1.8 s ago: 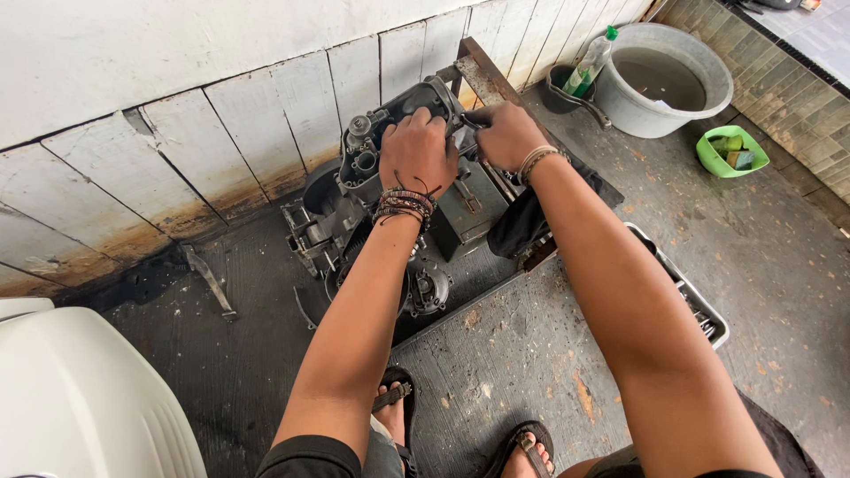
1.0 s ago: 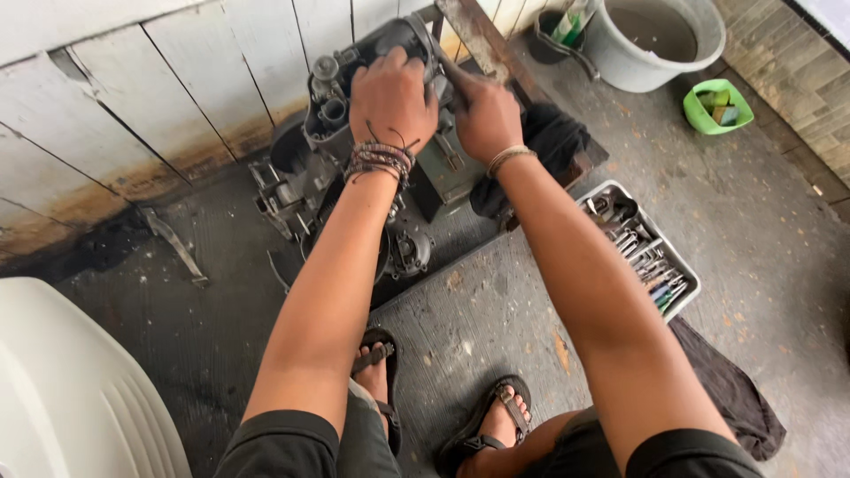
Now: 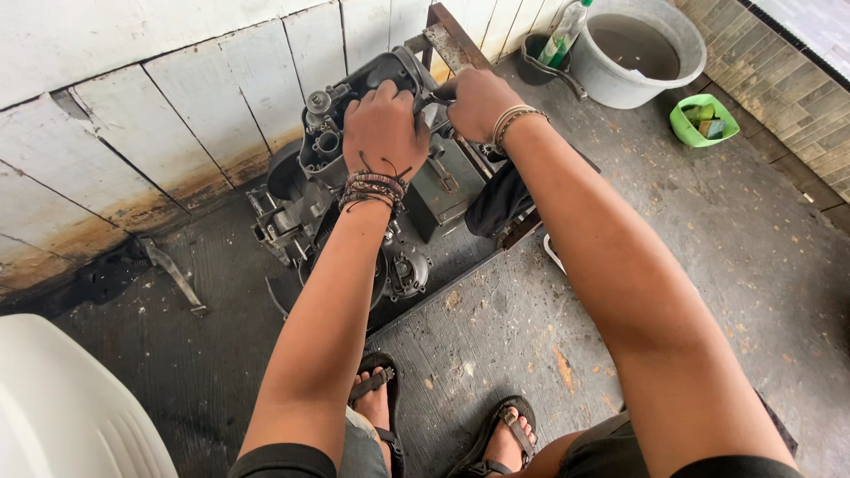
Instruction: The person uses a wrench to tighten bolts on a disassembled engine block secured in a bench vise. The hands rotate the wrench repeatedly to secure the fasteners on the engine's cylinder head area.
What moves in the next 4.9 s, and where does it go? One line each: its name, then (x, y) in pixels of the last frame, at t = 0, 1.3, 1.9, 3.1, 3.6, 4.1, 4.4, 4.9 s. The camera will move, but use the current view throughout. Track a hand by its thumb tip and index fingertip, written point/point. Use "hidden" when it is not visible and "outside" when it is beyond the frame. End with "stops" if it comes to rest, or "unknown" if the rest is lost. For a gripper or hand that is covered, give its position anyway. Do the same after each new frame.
right hand: (455, 106)/(436, 100) (448, 121)/(428, 100) (439, 131)/(437, 119) (450, 112)/(431, 107) (446, 128)/(432, 99) (448, 128)/(431, 89) (451, 121)/(437, 101) (448, 114)/(432, 105)

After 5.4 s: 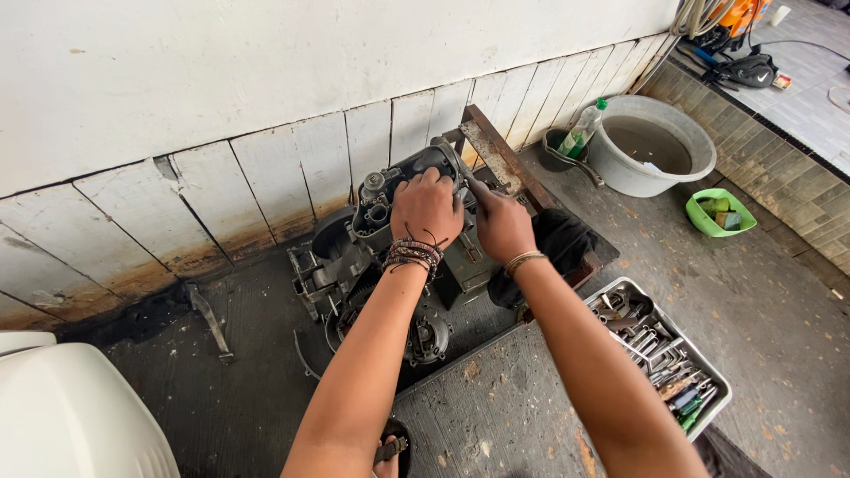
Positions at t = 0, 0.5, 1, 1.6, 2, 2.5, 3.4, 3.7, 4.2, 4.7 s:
small metal wrench: (469, 185) (487, 199) (476, 185) (470, 184) (459, 171) (471, 190) (481, 188) (478, 183) stops
right hand: (478, 207)/(467, 185) (493, 210)/(479, 185) (477, 190)/(469, 184) (482, 192)/(487, 194) (470, 176)/(483, 179) (481, 210)/(471, 184) (479, 197)/(469, 184) (486, 194)/(477, 192) (493, 182)/(500, 192) (485, 186)/(487, 193)

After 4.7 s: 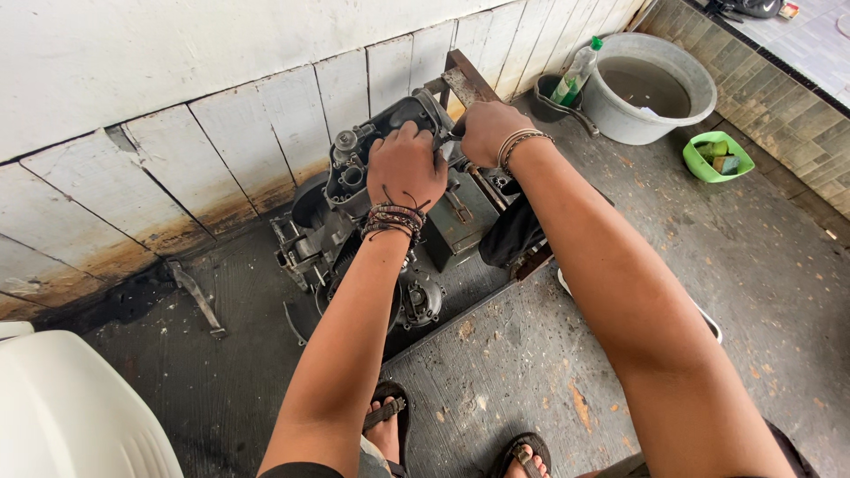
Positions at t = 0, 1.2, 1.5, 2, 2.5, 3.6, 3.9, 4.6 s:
right hand: (469, 139)/(472, 146) (464, 141)/(450, 127) (465, 145)/(455, 142) (465, 142)/(469, 149) (468, 156)/(454, 145) (466, 148)/(455, 143) (464, 149)/(457, 133) (465, 153)/(454, 144)

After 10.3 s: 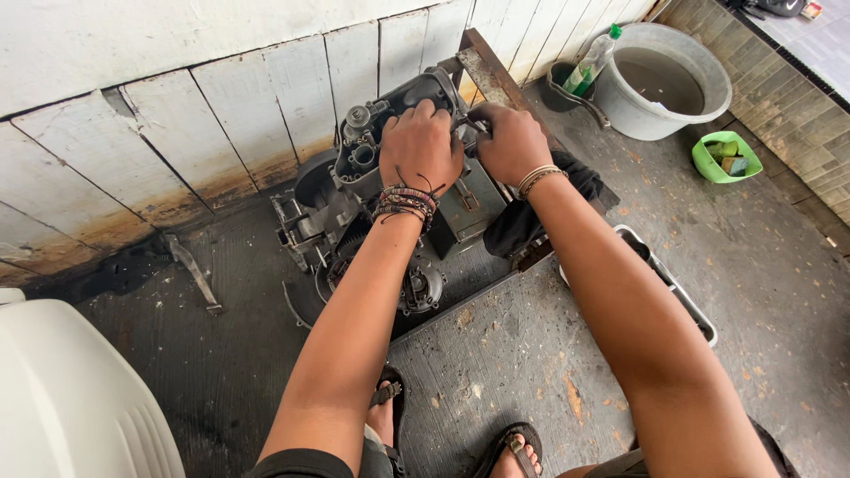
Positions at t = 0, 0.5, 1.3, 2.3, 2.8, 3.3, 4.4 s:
small metal wrench: (475, 126) (470, 123) (468, 126) (468, 118) (460, 117) (468, 126) (462, 127)
right hand: (479, 133)/(467, 119) (483, 131)/(472, 114) (466, 125)/(468, 120) (476, 115)/(477, 119) (477, 110)/(473, 119) (473, 113)/(476, 114) (469, 117)/(470, 117)

